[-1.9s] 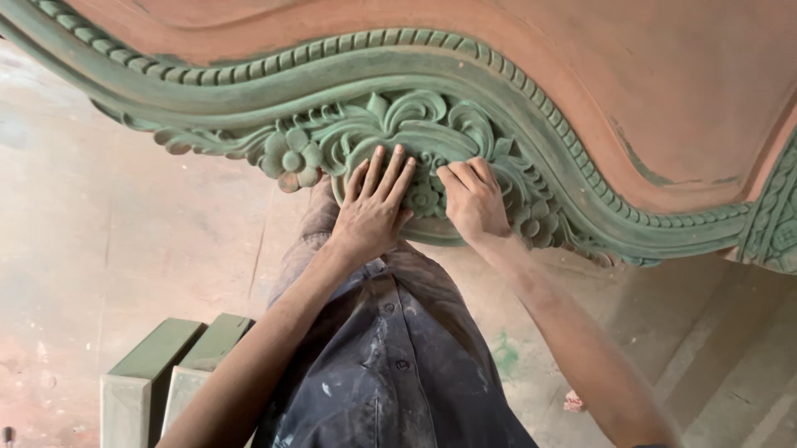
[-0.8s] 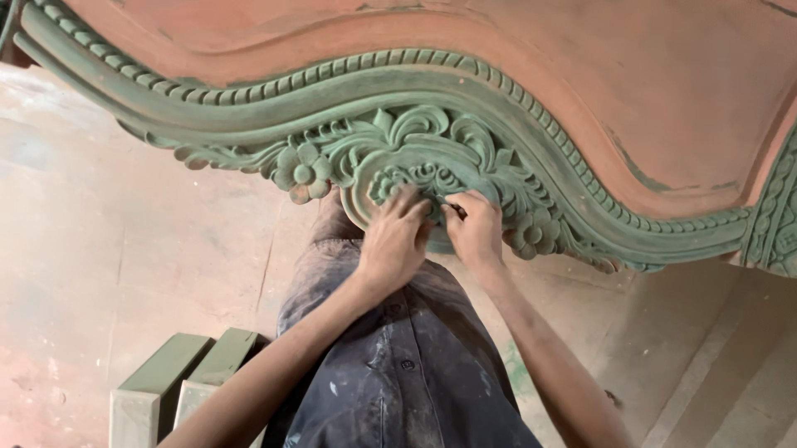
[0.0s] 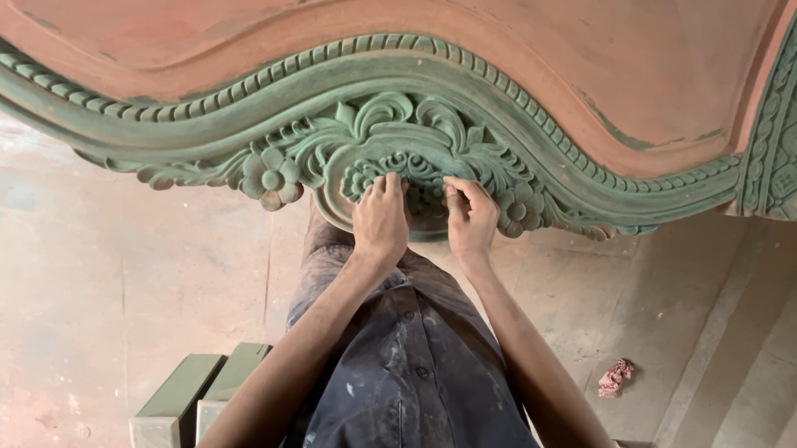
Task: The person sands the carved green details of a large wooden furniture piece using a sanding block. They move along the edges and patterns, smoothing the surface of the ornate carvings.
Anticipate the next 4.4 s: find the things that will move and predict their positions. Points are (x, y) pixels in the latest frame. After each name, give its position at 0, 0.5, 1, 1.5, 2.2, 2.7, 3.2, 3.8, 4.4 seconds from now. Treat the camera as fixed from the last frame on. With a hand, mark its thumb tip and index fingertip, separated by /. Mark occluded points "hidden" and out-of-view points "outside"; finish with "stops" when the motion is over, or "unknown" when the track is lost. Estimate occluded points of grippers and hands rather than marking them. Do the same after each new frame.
small folded gray sandpaper piece: (446, 183) (443, 180) (439, 177) (439, 176) (406, 193) (392, 167) (386, 165) stops
left hand: (401, 189)/(396, 188) (404, 165)/(404, 156) (379, 187)/(372, 184) (387, 175)/(377, 179) (400, 207)/(396, 197) (374, 199)/(373, 199) (376, 200)/(373, 201) (374, 199)/(371, 198) (360, 210)/(360, 179)
right hand: (451, 189)/(446, 180) (444, 185)/(442, 178) (441, 182)/(442, 173) (440, 180)/(441, 172) (418, 194)/(425, 179) (398, 172)/(392, 163) (390, 169)/(385, 166) (384, 165)/(380, 163) (392, 172)/(381, 166)

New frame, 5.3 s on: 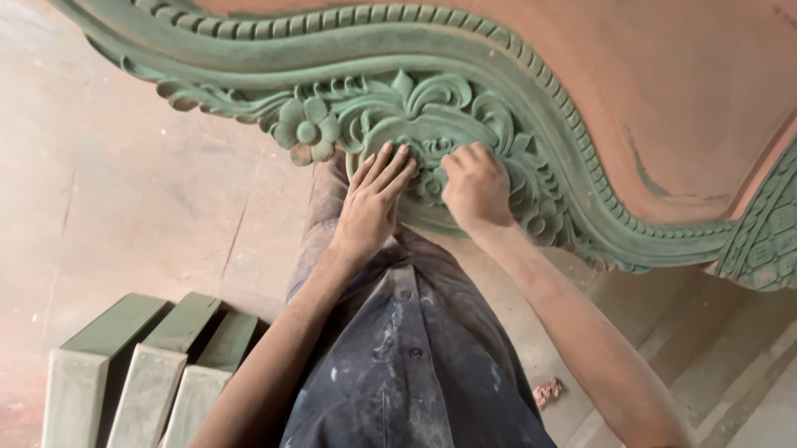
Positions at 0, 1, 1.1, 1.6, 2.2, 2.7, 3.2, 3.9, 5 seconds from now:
small folded gray sandpaper piece: (445, 161) hidden hidden (437, 142) (428, 138) (420, 136) (460, 161) (477, 152) hidden
right hand: (453, 171)/(446, 167) (439, 152)/(436, 146) (439, 154)/(434, 151) (439, 143)/(440, 143) (441, 145)/(437, 145) (426, 138)/(423, 137) (461, 164)/(461, 158) (474, 148)/(479, 145) (456, 155)/(459, 153)

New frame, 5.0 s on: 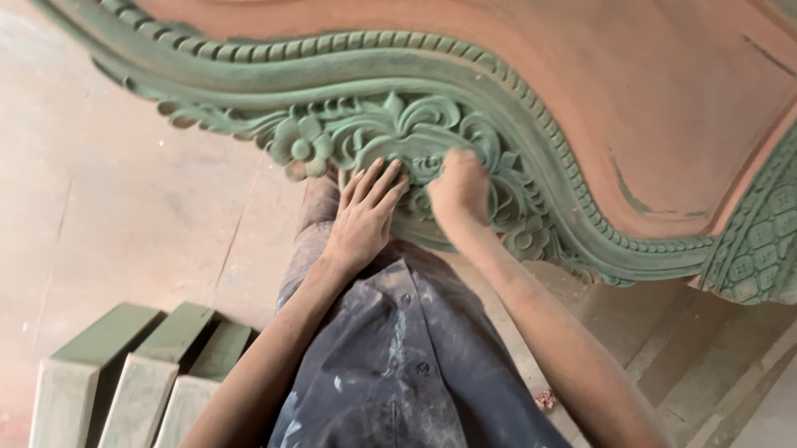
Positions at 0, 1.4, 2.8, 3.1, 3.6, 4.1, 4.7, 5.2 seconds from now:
small folded gray sandpaper piece: hidden (453, 169) (457, 171) (450, 178) (439, 189) (445, 199) (437, 172) (437, 179)
right hand: (446, 172)/(449, 170) (456, 171)/(455, 167) (457, 169)/(460, 175) (456, 170)/(456, 167) (438, 188)/(444, 187) (444, 202)/(448, 198) (440, 179)/(438, 177) (443, 188)/(435, 178)

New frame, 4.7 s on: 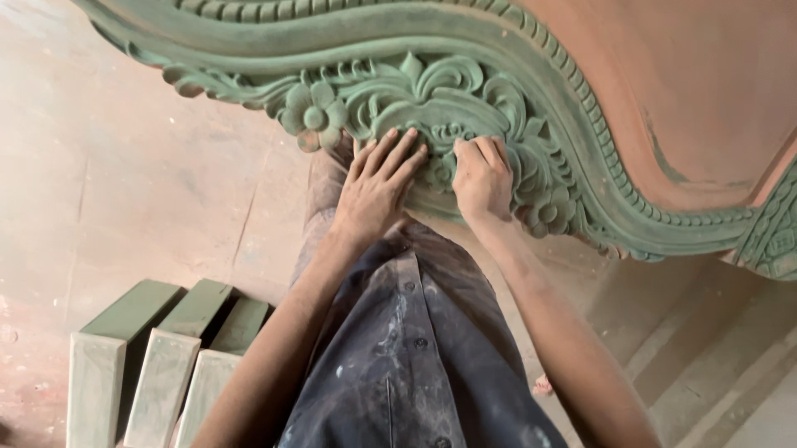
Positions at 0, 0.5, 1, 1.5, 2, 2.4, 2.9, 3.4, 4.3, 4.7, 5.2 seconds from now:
small folded gray sandpaper piece: (457, 143) (457, 150) (462, 165) (458, 152) (484, 175) (494, 167) (481, 176) (487, 189) (493, 141) (492, 151) (510, 161)
left hand: (408, 188)/(420, 149) (408, 182)/(422, 146) (406, 188)/(423, 149) (409, 185)/(421, 153) (425, 210)/(446, 169) (445, 229)/(465, 185) (443, 229)/(470, 185) (450, 222)/(470, 187) (454, 229)/(479, 184) stops
right hand: (460, 151)/(458, 149) (464, 161)/(455, 149) (467, 172)/(459, 162) (459, 156)/(458, 149) (489, 180)/(483, 173) (495, 173)/(497, 171) (481, 177)/(480, 172) (488, 191)/(490, 186) (497, 155)/(490, 151) (498, 158)/(491, 156) (511, 167)/(509, 160)

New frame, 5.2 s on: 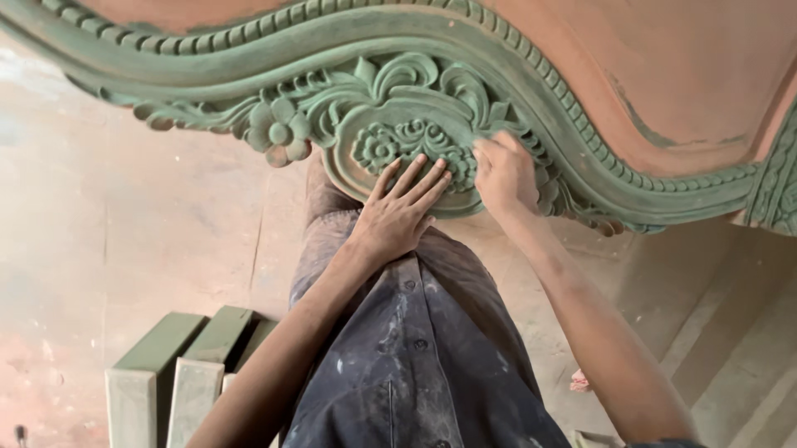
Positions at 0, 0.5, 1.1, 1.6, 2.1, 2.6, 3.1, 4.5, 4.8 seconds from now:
small folded gray sandpaper piece: (476, 146) (476, 155) (443, 127) (440, 126) (477, 168) (479, 153) (454, 197) (416, 191) (386, 181)
left hand: (431, 220)/(447, 172) (428, 221)/(446, 172) (430, 222)/(445, 175) (429, 223)/(446, 172) (428, 218)/(446, 170) (430, 217)/(448, 170) (409, 227)/(428, 188) (374, 240)/(387, 217) (369, 238)/(380, 219)
right hand: (478, 152)/(475, 145) (479, 159)/(476, 154) (445, 135)/(442, 130) (445, 133)/(442, 129) (478, 170)/(479, 165) (483, 153)/(483, 155) (460, 207)/(454, 204) (424, 201)/(415, 191) (394, 194)/(385, 184)

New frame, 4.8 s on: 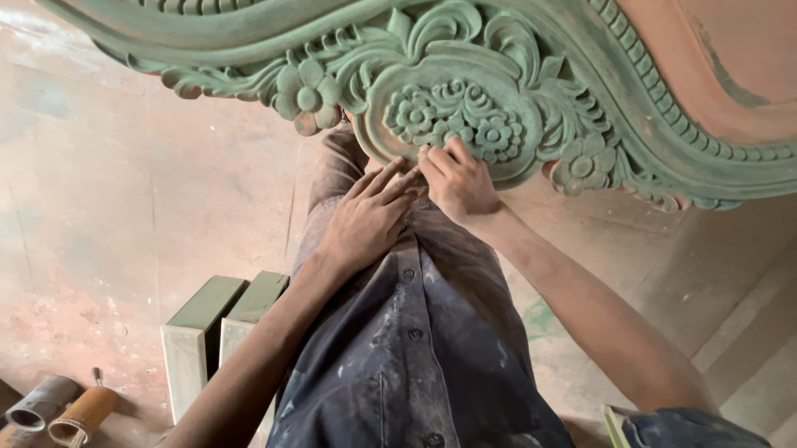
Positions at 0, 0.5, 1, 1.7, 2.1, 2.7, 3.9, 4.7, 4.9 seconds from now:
small folded gray sandpaper piece: (423, 151) (449, 163) (419, 154) (387, 122) (368, 103) (513, 107) (415, 221) (192, 227) (115, 164)
left hand: (405, 212)/(417, 192) (396, 212)/(399, 190) (383, 199)/(383, 181) (334, 142)/(341, 122) (304, 118)/(315, 95) (376, 147)/(392, 88) (411, 214)/(413, 215) (198, 228)/(198, 226) (118, 169)/(118, 170)
right hand: (432, 165)/(423, 154) (455, 179)/(447, 163) (432, 172)/(418, 152) (431, 68)/(426, 62) (371, 109)/(368, 95) (511, 111)/(517, 108) (424, 233)/(420, 211) (201, 248)/(188, 235) (132, 182)/(115, 165)

